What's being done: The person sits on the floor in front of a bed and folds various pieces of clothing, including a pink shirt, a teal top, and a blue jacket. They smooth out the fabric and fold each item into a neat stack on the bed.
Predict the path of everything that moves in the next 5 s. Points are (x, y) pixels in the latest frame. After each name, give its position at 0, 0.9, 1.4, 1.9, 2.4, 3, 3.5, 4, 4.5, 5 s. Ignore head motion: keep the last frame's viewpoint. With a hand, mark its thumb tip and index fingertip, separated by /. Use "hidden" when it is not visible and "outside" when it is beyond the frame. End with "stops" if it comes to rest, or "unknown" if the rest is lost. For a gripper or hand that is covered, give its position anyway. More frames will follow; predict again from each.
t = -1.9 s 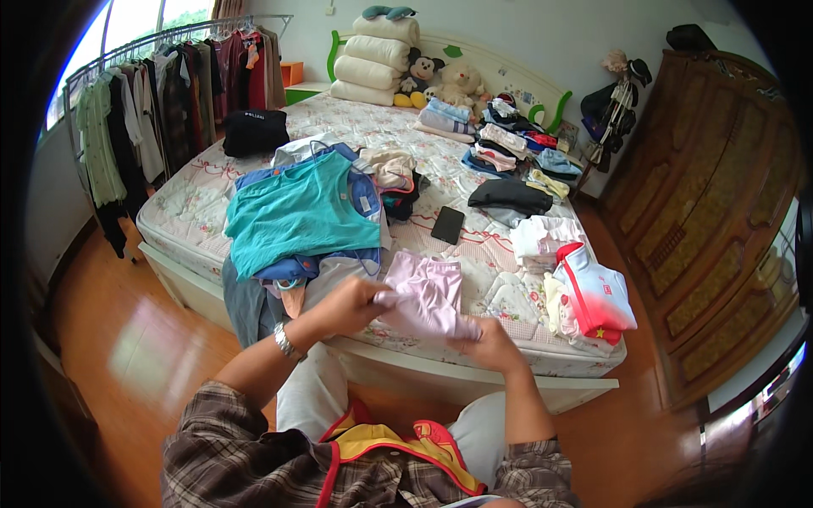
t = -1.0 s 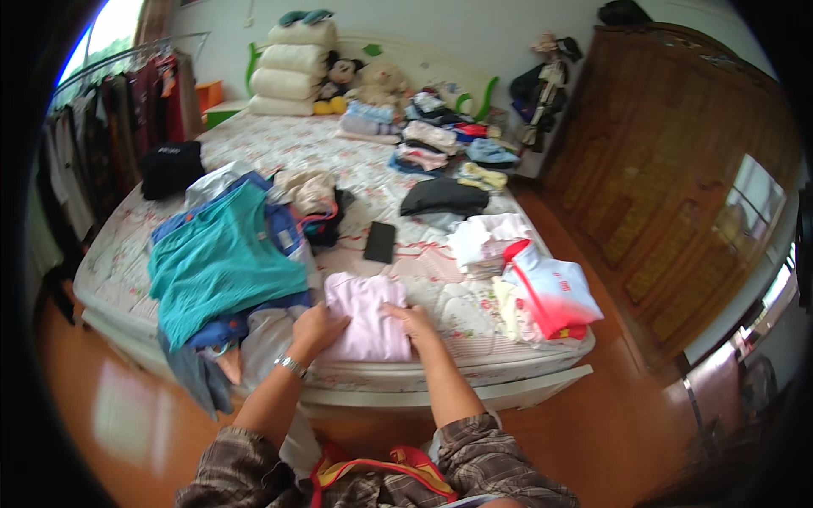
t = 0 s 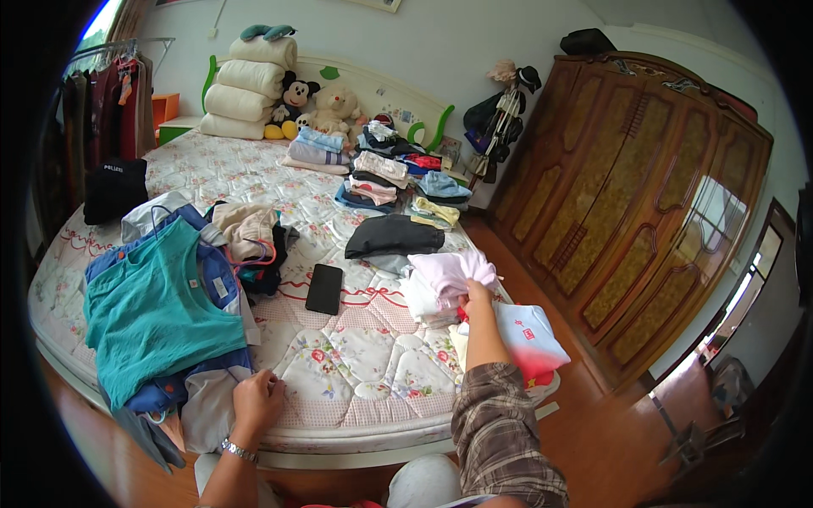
teal sleeveless top: (155, 311) (155, 311) (155, 311) (155, 311) (135, 323) outside outside outside outside outside
purple wire hanger: hidden (164, 218) (164, 218) (164, 218) (245, 231) (383, 420) (437, 487) (421, 502) outside outside
left hand: (280, 384)/(273, 386) (279, 390)/(274, 389) (285, 385)/(276, 389) (296, 381)/(288, 382) (301, 392)/(294, 393) (296, 447)/(281, 421) (343, 464)/(321, 472) (259, 428)/(256, 443) (289, 437)/(280, 446) (272, 423)/(270, 436)
right hand: (469, 274)/(473, 278) (438, 266)/(450, 259) (455, 272)/(465, 270) (262, 290)/(276, 279) (259, 255)/(260, 253) (449, 414)/(439, 401) (437, 475)/(428, 462) (434, 480)/(432, 489) (452, 488)/(449, 494) (428, 501)/(428, 502)

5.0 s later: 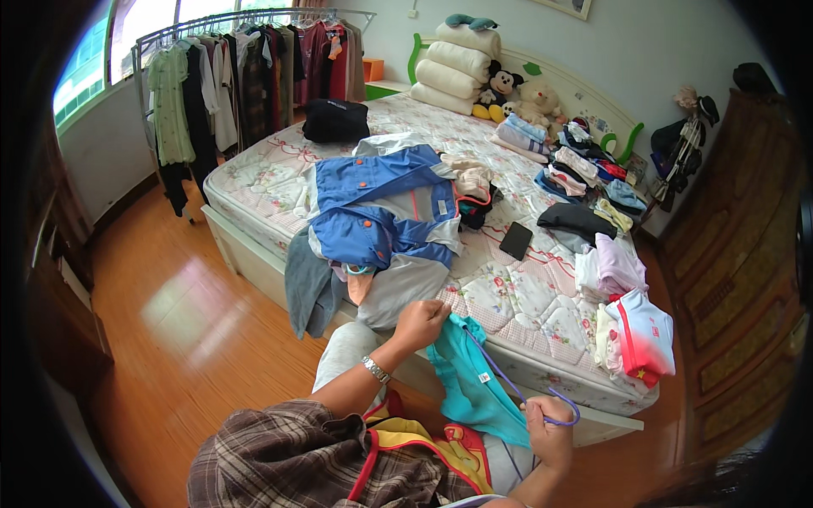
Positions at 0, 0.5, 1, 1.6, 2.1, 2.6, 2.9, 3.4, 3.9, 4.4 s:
teal sleeveless top: (473, 378) (472, 373) (502, 383) (400, 356) (412, 360) (397, 366) (409, 373) (428, 381) (468, 360) (463, 330)
purple wire hanger: (514, 390) (537, 387) (600, 353) (611, 482) (515, 500) (513, 498) hidden hidden hidden hidden
bunch of wire hangers: hidden hidden hidden (511, 500) (511, 500) (519, 495) (527, 487) (535, 484) stops
left hand: (449, 307)/(439, 319) (436, 286)/(430, 299) (450, 301)/(450, 317) (414, 297)/(415, 309) (441, 312)/(440, 322) (424, 318)/(424, 326) (446, 325)/(446, 334) (465, 337)/(462, 347) (485, 298)/(490, 307) (483, 261)/(484, 275)
right hand: (532, 406)/(530, 409) (565, 406)/(555, 414) (628, 398)/(604, 396) (612, 495)/(606, 493) (498, 502)/(505, 503) (487, 490)/(484, 499) (477, 483)/(476, 489) (486, 477)/(487, 482) (575, 424)/(576, 418) (489, 384)/(471, 380)

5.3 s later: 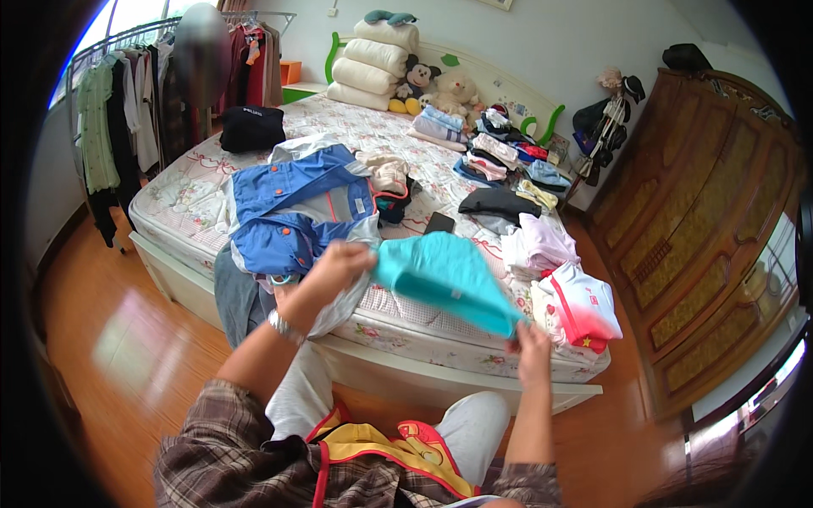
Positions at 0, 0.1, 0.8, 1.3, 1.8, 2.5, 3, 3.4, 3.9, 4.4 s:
teal sleeveless top: (445, 277) (435, 305) (430, 321) (411, 302) (402, 304) (402, 311) (406, 312) (401, 305) (400, 320) (396, 309)
left hand: (374, 257)/(363, 272) (371, 315)/(359, 326) (365, 372)/(362, 375) (369, 374)/(366, 374) (360, 375)/(360, 371) (368, 375)/(371, 374) (374, 373)/(372, 378) (374, 380)/(373, 380) (376, 387)/(375, 385) (367, 381)/(371, 379)
right hand: (521, 321)/(510, 327) (503, 360)/(495, 365) (491, 381)/(488, 385) (411, 336)/(411, 328) (384, 361)/(376, 347) (439, 286)/(450, 271) (456, 258)/(457, 263) (415, 224)/(417, 226) (400, 274)/(400, 264) (409, 328)/(406, 313)

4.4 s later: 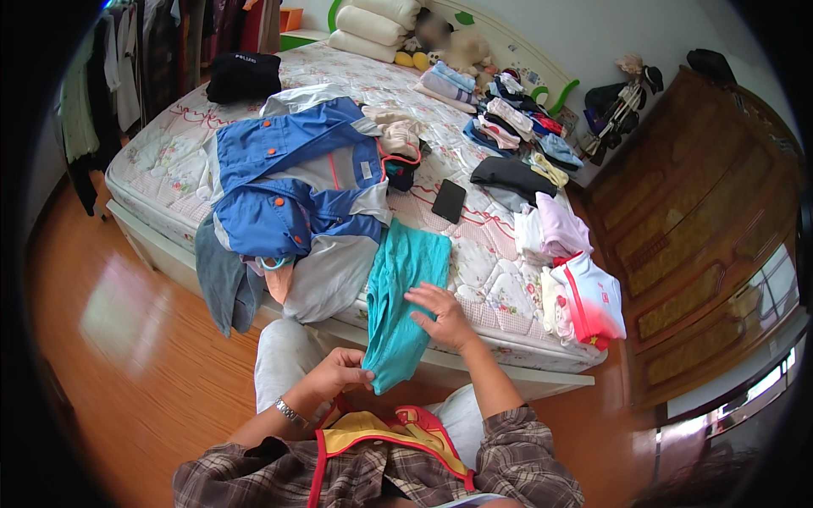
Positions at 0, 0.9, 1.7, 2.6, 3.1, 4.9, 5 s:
teal sleeveless top: (405, 298) (421, 257) (413, 259) (409, 268) (408, 271) (602, 209) (610, 208)
left hand: (370, 376)/(374, 374) (422, 198)/(425, 209) (372, 266)/(372, 266) (362, 270)/(365, 266) (348, 273)/(349, 272) (349, 281)/(348, 282) (350, 280)/(349, 282)
right hand: (415, 314)/(412, 297) (423, 305)/(446, 273) (442, 289)/(448, 274) (445, 299)/(445, 287) (427, 315)/(439, 277) (618, 210)/(614, 207) (626, 208)/(622, 206)

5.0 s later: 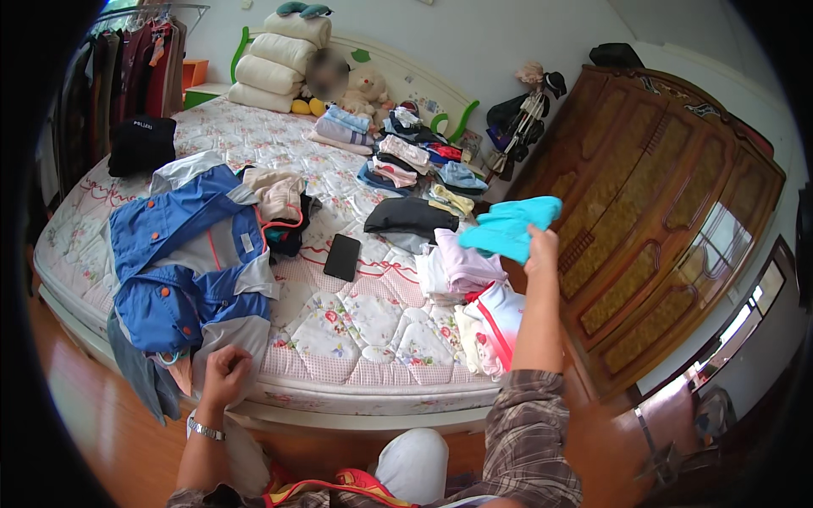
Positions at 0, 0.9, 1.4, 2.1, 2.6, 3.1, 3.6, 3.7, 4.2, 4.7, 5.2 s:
teal sleeveless top: (509, 229) (471, 248) (458, 253) stops
blue and gray jacket: (188, 260) (188, 260) (188, 260) (188, 260) (183, 263) (214, 321) (265, 358) (264, 358) (255, 396) (294, 398) (284, 383)
coral pink hanger: (281, 222) (281, 222) (281, 222) (281, 222) (285, 221) (360, 271) (370, 331) (370, 329) (342, 371) (329, 423) (467, 398)
left hand: (248, 361)/(248, 362) (244, 361)/(244, 360) (243, 361)/(243, 359) (259, 352)/(260, 349) (252, 354)/(256, 354) (286, 446)/(290, 449) (272, 409)/(274, 408) (275, 406)/(277, 403) (286, 370)/(260, 310) (242, 306)/(244, 294) (207, 289)/(206, 278)
right hand: (528, 224)/(524, 223) (450, 231)/(456, 237) (443, 255)/(451, 242) (321, 261)/(325, 226) (274, 275)/(263, 267) (369, 348)/(355, 346) (356, 370)/(370, 354) (354, 357)/(369, 349) (346, 402)/(342, 394) (367, 452)/(362, 446) (453, 404)/(443, 394)

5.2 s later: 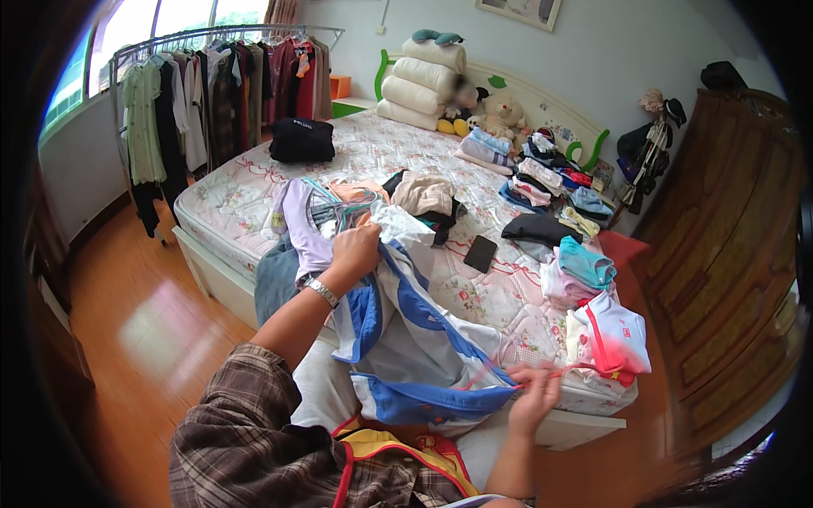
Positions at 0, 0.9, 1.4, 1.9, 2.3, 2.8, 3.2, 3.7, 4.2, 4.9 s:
blue and gray jacket: (413, 337) (363, 327) (351, 323) (392, 333) (410, 335) (397, 335) (411, 328) (425, 313) (438, 293) (461, 322)
coral pink hanger: (559, 370) outside (480, 493) hidden hidden hidden hidden hidden hidden hidden
left hand: (374, 249)/(374, 240) (359, 293)/(359, 277) (341, 288)/(343, 275) (385, 319)/(384, 299) (404, 322)/(400, 313) (401, 302)/(403, 302) (435, 259)/(439, 258) (444, 215)/(445, 213) (426, 177)/(425, 169) (431, 275)/(418, 262)
right hand: (547, 372)/(542, 363) outside (450, 501)/(449, 504) (474, 486)/(473, 481) (474, 495)/(473, 499) (499, 470)/(507, 469) (371, 414)/(384, 401) (424, 370)/(418, 366) (498, 314)/(494, 311) (543, 275)/(536, 276)

